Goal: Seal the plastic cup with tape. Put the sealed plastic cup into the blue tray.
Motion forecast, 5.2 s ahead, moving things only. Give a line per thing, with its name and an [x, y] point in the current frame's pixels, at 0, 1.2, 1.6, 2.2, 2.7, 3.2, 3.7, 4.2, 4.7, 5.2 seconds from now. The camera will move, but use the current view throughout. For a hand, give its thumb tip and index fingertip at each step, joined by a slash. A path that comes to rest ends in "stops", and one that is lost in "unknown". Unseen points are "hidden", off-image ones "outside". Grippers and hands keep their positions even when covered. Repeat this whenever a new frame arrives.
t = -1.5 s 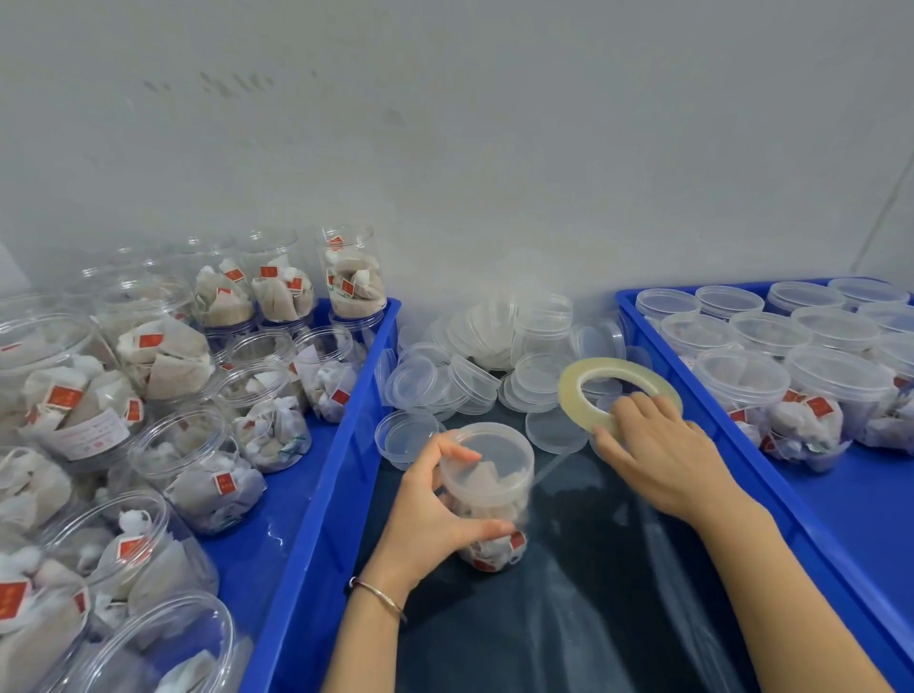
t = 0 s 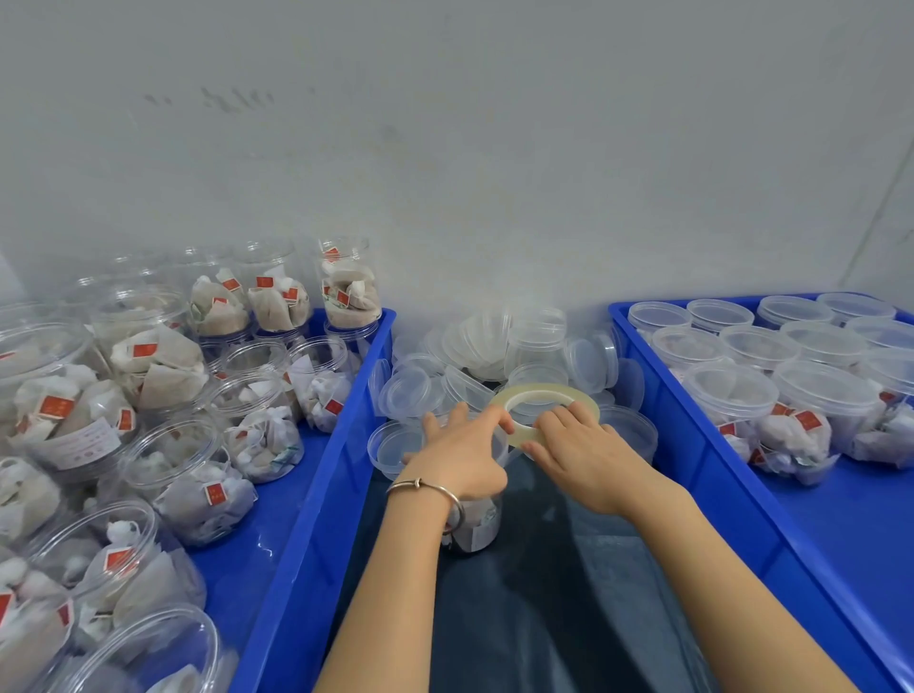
lidded plastic cup of tea bags: [471, 503] [451, 461] [463, 456] [819, 351] [802, 448] [765, 469] stops
roll of clear tape: [543, 413] [594, 449] [544, 466] [549, 481] stops
plastic cup of tea bags: [188, 481] [188, 481] [188, 481] [188, 481] [188, 481] [188, 481] [188, 481] [188, 481] [185, 467] [183, 460]
left hand: [487, 478]/[512, 429] [474, 399]/[452, 380] [491, 423]/[472, 390] [795, 371]/[791, 316] [807, 417]/[795, 407] [592, 389]/[585, 358] [299, 425]/[288, 405] [211, 424]/[215, 382] [207, 497]/[188, 474] [201, 492]/[183, 465]
right hand: [524, 439]/[544, 446] [545, 473]/[567, 492] [508, 495]/[533, 480] [813, 332]/[888, 326] [786, 418]/[870, 428] [664, 374]/[706, 344] [334, 418]/[313, 407] [231, 485]/[222, 498] [193, 464]/[163, 427] [185, 447]/[167, 416]

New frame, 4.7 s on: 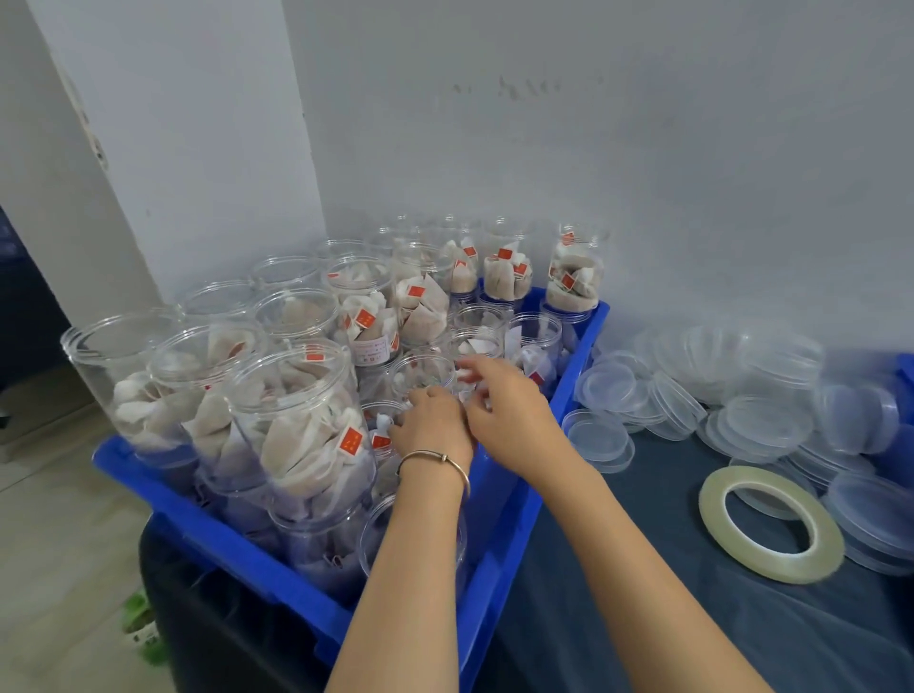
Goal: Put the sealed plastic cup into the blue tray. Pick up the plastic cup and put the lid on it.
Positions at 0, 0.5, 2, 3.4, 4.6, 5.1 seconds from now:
roll of clear tape: [770, 523] [770, 523] [770, 523] [770, 523] [787, 521] [837, 431]
plastic cup of tea bags: [423, 390] [418, 384] [718, 549] [709, 530] [762, 524] [762, 524]
translucent plastic lid: [873, 510] [873, 510] [883, 509] [718, 472] [769, 481] [769, 481]
left hand: [450, 418]/[435, 396] [441, 413]/[429, 387] [780, 603]/[700, 473] [719, 561]/[709, 467] [658, 408]/[653, 399] [822, 424]/[796, 382]
right hand: [463, 388]/[444, 353] [451, 374]/[438, 346] [824, 521]/[840, 493] [658, 497]/[653, 433] [773, 553]/[776, 541] [856, 466]/[832, 473]

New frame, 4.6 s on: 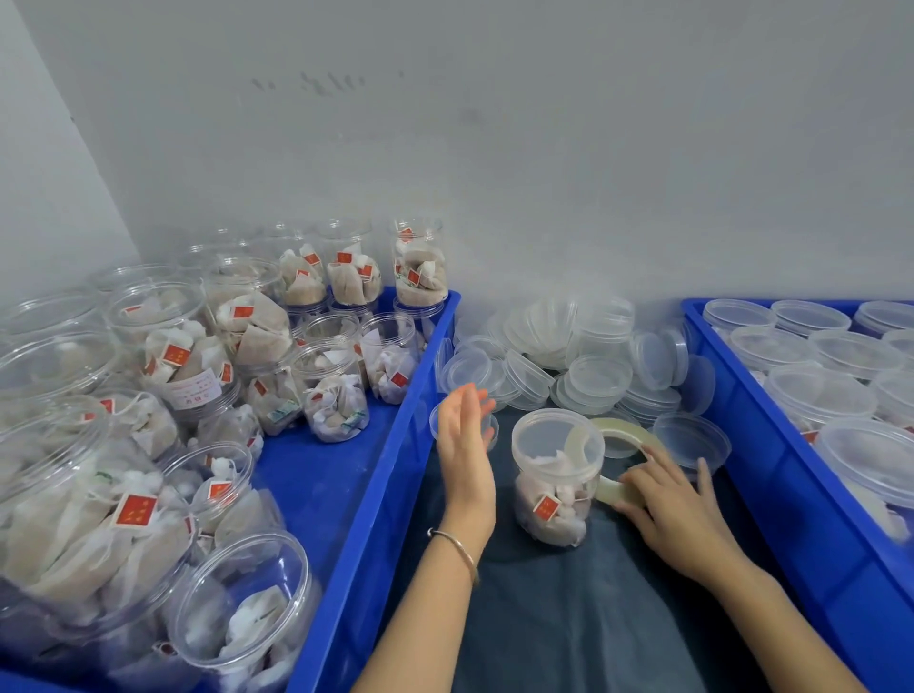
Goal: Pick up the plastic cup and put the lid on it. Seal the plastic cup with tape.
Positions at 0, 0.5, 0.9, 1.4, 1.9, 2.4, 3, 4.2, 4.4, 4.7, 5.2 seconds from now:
roll of clear tape: [617, 462] [624, 379] [643, 398] [684, 388] [700, 462] [687, 438] [674, 432] [688, 425] [679, 412] [664, 426] [662, 430]
plastic cup of tea bags: [554, 479] [554, 479] [554, 479] [554, 479] [554, 479] [554, 479] [567, 470] [566, 470] [570, 469] [571, 466] [559, 470]
left hand: [490, 389]/[490, 381] [614, 375]/[595, 342] [581, 364]/[585, 368] [648, 375]/[627, 380] [523, 499]/[512, 509] [527, 478]/[515, 491] [518, 450]/[517, 433] [607, 483]/[576, 437] [601, 488]/[572, 439] [600, 475]/[572, 440] [566, 487]/[539, 414]
right hand: [612, 492]/[616, 480] [635, 408]/[625, 416] [632, 429]/[627, 422] [669, 408]/[673, 408] [642, 500]/[624, 439] [637, 468]/[620, 416] [632, 455]/[612, 411] [634, 456]/[632, 422] [631, 453]/[618, 401] [624, 437]/[621, 398] [659, 464]/[680, 474]

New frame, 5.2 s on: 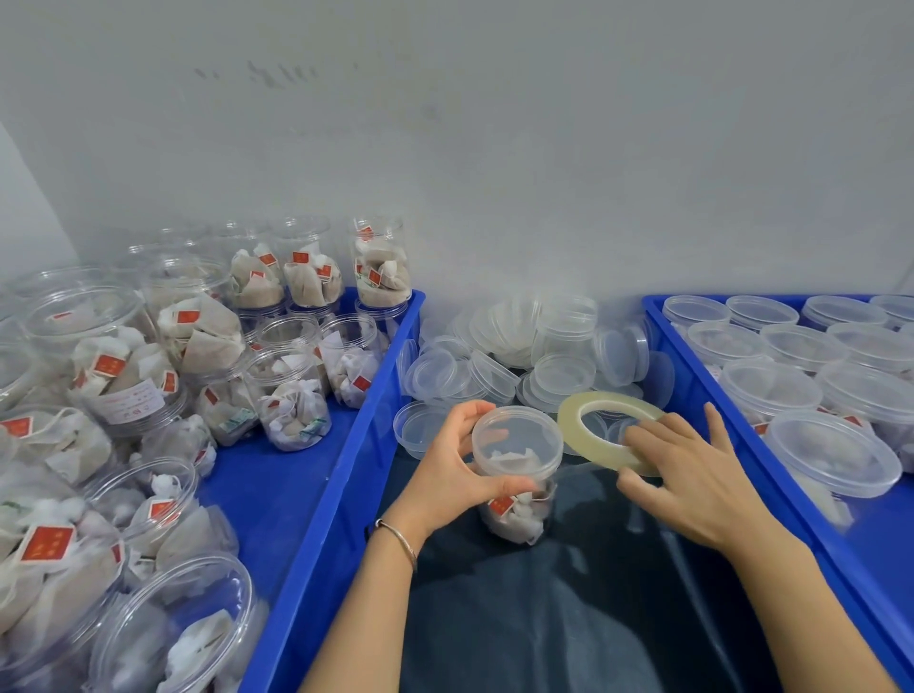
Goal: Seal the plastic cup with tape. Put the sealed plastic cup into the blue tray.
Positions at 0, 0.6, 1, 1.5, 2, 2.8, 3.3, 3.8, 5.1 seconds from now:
roll of clear tape: [615, 432] [569, 403] [595, 419] [603, 397] [544, 397] [548, 398] [537, 412] [543, 414] [586, 476]
plastic cup of tea bags: [516, 476] [516, 476] [510, 485] [482, 485] [478, 488] [469, 485] [466, 482] [465, 479] [761, 376]
translucent plastic lid: [517, 442] [518, 438] [509, 441] [481, 444] [481, 448] [467, 449] [467, 445] [466, 442] [714, 357]
left hand: [528, 489]/[501, 416] [528, 480]/[512, 408] [552, 477]/[526, 408] [489, 503]/[529, 439] [537, 490]/[523, 403] [525, 449]/[495, 426] [513, 464]/[495, 425] [524, 441]/[497, 418] [737, 369]/[716, 310]
right hand: [618, 463]/[639, 471] [567, 422]/[585, 431] [577, 443]/[597, 447] [590, 424]/[610, 431] [533, 416]/[553, 424] [535, 419]/[553, 422] [523, 438]/[545, 439] [524, 439]/[552, 445] [645, 378]/[730, 297]

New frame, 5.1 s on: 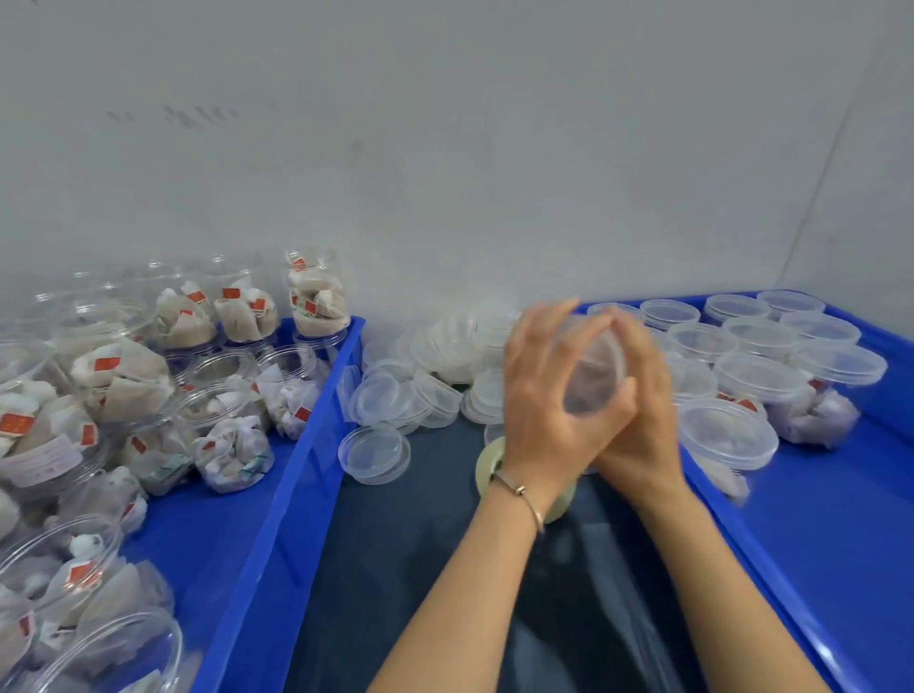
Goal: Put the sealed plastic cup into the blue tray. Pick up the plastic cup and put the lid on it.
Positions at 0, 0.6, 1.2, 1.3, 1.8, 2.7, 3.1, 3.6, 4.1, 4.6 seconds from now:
plastic cup of tea bags: [588, 379] [823, 439] [747, 482] stops
translucent plastic lid: [583, 363] [823, 415] [750, 424] stops
plastic cup of tea bags: outside outside outside outside outside outside [326, 428] [450, 498] stops
translucent plastic lid: [577, 438] [577, 438] [577, 438] [577, 438] [577, 438] [577, 438] [577, 438] [577, 438] [582, 419] [433, 451]
left hand: [627, 369]/[605, 318] [742, 447]/[741, 434] [532, 383]/[536, 370] [459, 383]/[464, 369] [244, 429]/[256, 402] [4, 498]/outside [360, 423]/[351, 389] [488, 500]/[423, 439] [481, 504]/[433, 445] [434, 453]/[442, 426]
right hand: [557, 384]/[617, 306] [797, 386]/[841, 452] [625, 366]/[635, 337] [524, 377]/[520, 351] [283, 433]/[257, 424] [23, 640]/[5, 526] [300, 461]/[336, 395] [485, 509]/[478, 439] [581, 417]/[589, 430] [416, 455]/[413, 418]

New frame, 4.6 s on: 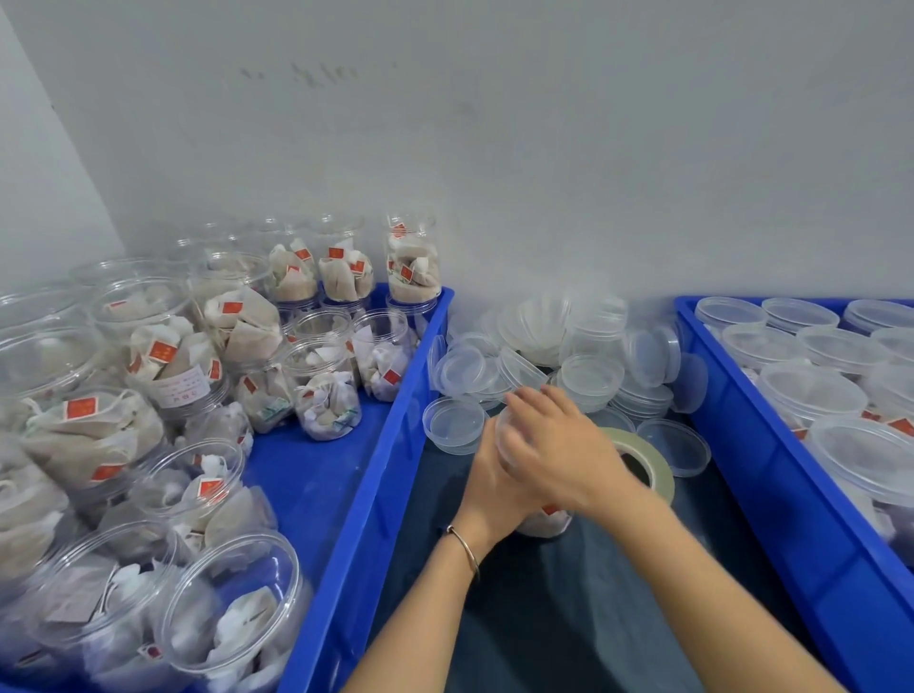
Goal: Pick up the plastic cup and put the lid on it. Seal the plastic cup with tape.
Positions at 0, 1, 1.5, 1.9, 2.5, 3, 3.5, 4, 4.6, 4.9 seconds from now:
roll of clear tape: [626, 472] [626, 472] [622, 477] [645, 439] [630, 415] [629, 410] [712, 423] [614, 383] [628, 402] [660, 449]
plastic cup of tea bags: [540, 479] [547, 491] [549, 484] [559, 488] stops
translucent plastic lid: [531, 429] [544, 438] [560, 447] stops
left hand: [529, 432]/[538, 405] [580, 472]/[563, 435] [557, 457]/[503, 406] [611, 384]/[601, 355] [581, 376]/[584, 367] [593, 382]/[580, 384] [472, 316]/[478, 322] [603, 377]/[580, 337] [578, 375]/[576, 385] [519, 471]/[525, 473]
right hand: [509, 430]/[506, 393] [494, 440]/[504, 404] [610, 521]/[616, 500] [670, 406]/[651, 442] [625, 455]/[619, 431] [624, 450]/[617, 429] [689, 427]/[673, 402] [625, 420]/[604, 396] [621, 432]/[611, 400] [615, 467]/[608, 406]

